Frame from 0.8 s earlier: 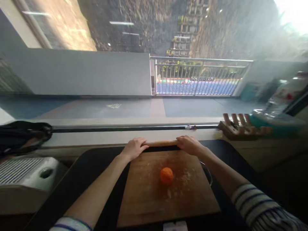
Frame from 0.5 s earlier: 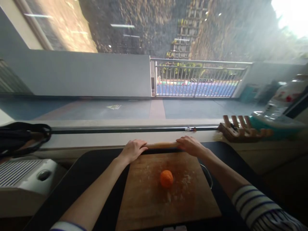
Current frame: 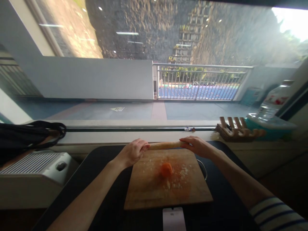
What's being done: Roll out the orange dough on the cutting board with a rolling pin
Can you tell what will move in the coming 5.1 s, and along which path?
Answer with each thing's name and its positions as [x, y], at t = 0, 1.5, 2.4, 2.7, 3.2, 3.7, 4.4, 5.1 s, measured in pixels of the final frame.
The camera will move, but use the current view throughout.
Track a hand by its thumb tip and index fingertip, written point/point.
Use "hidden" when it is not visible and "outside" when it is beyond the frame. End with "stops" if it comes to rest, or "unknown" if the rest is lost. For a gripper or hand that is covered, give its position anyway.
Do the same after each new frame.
wooden rolling pin: [165, 146] [173, 162] [170, 163] [169, 163] [171, 163] [171, 168] [170, 170] [172, 172]
left hand: [149, 145]/[148, 149] [159, 158]/[152, 164] [155, 158]/[150, 165] [154, 158]/[150, 164] [156, 156]/[151, 163] [155, 161]/[150, 169] [155, 162]/[151, 169] [157, 169]/[151, 174]
right hand: [182, 145]/[178, 143] [193, 155]/[192, 158] [186, 154]/[188, 161] [185, 155]/[188, 164] [186, 156]/[188, 165] [186, 160]/[190, 169] [187, 162]/[190, 172] [188, 167]/[189, 172]

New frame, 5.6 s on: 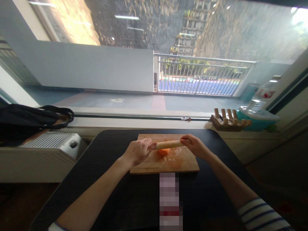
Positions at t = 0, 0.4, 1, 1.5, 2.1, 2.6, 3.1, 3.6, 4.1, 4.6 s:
wooden rolling pin: [167, 144] [163, 143] [163, 144] [162, 145] [167, 147] [165, 148] [167, 149] [167, 149] [168, 153] [167, 147]
left hand: [156, 143]/[150, 148] [153, 145]/[149, 150] [153, 145]/[149, 151] [152, 145]/[148, 150] [156, 148]/[151, 155] [154, 150]/[151, 156] [156, 148]/[154, 150] [156, 144]/[154, 139] [158, 145]/[156, 144] [155, 147]/[148, 153]
right hand: [181, 140]/[181, 141] [173, 132]/[172, 134] [173, 135]/[172, 139] [173, 135]/[173, 140] [178, 137]/[178, 142] [176, 136]/[177, 142] [179, 139]/[176, 142] [179, 140]/[176, 141] [183, 149]/[179, 146] [180, 139]/[179, 143]

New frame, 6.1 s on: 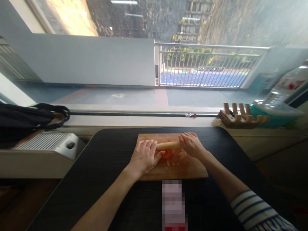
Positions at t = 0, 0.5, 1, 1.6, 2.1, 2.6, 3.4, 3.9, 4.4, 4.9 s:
wooden rolling pin: [167, 146] [168, 153] [168, 148] [169, 151] [167, 155] [168, 140] [168, 145] [166, 145] [167, 156] [167, 147]
left hand: [163, 151]/[158, 142] [160, 159]/[160, 148] [161, 152]/[159, 140] [162, 152]/[161, 143] [160, 159]/[160, 148] [171, 162]/[160, 153] [154, 144]/[153, 139] [159, 141]/[157, 140] [161, 153]/[162, 146] [160, 144]/[158, 137]
right hand: [179, 136]/[181, 143] [183, 151]/[180, 144] [180, 140]/[177, 140] [182, 149]/[179, 144] [179, 162]/[178, 154] [181, 147]/[181, 144] [178, 150]/[178, 147] [175, 136]/[173, 137] [181, 162]/[179, 151] [177, 138]/[175, 142]

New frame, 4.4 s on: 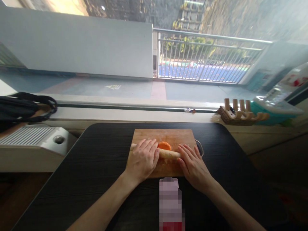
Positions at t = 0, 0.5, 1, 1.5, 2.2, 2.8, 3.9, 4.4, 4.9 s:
wooden rolling pin: [165, 153] [165, 144] [164, 143] [165, 151] [160, 135] [166, 138] [161, 142] [162, 148] [161, 152]
left hand: [158, 150]/[159, 143] [157, 141]/[155, 134] [158, 139]/[157, 133] [158, 148]/[159, 139] [158, 154]/[151, 147] [156, 152]/[159, 148] [154, 138]/[152, 139] [157, 144]/[157, 141] [156, 148]/[158, 142]
right hand: [179, 159]/[177, 148] [175, 135]/[173, 138] [175, 134]/[173, 132] [178, 152]/[176, 142] [172, 138]/[172, 138] [179, 142]/[181, 144] [169, 134]/[166, 133] [171, 146]/[171, 136] [169, 153]/[170, 141]

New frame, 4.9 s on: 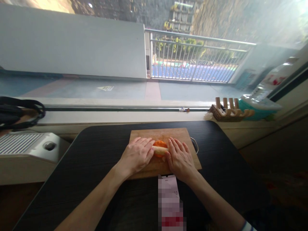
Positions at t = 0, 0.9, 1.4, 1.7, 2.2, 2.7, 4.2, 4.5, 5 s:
wooden rolling pin: [159, 151] [156, 146] [153, 145] [156, 143] [158, 146] [157, 150] [153, 145] [154, 146] [159, 148]
left hand: [154, 148]/[156, 142] [153, 154]/[147, 151] [150, 151]/[145, 155] [153, 147]/[146, 150] [153, 149]/[149, 146] [154, 154]/[152, 146] [154, 152]/[148, 153] [157, 153]/[148, 143] [158, 149]/[152, 141]
right hand: [167, 152]/[167, 140] [167, 142]/[164, 139] [157, 131]/[157, 135] [161, 134]/[158, 131] [166, 146]/[166, 135] [168, 159]/[169, 144] [152, 131]/[149, 132] [156, 132]/[151, 129] [165, 141]/[165, 133]

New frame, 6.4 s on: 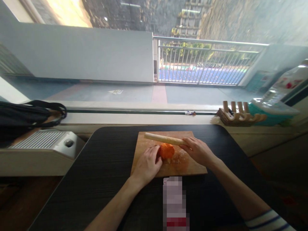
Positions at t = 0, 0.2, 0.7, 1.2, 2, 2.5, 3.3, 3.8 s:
wooden rolling pin: [170, 141] [167, 143] [167, 144] [166, 147] [167, 147] [166, 141] [167, 147] [167, 151]
left hand: [159, 157]/[161, 148] [157, 150]/[157, 144] [157, 139]/[155, 139] [160, 143]/[161, 138] [161, 144]/[160, 136] [159, 133]/[160, 131] [160, 144]/[161, 137] [161, 152]/[161, 143]
right hand: [181, 145]/[182, 145] [178, 147]/[179, 146] [175, 139]/[175, 144] [175, 145]/[174, 136] [175, 143]/[174, 137] [173, 132]/[172, 130] [174, 144]/[173, 136] [175, 153]/[174, 143]

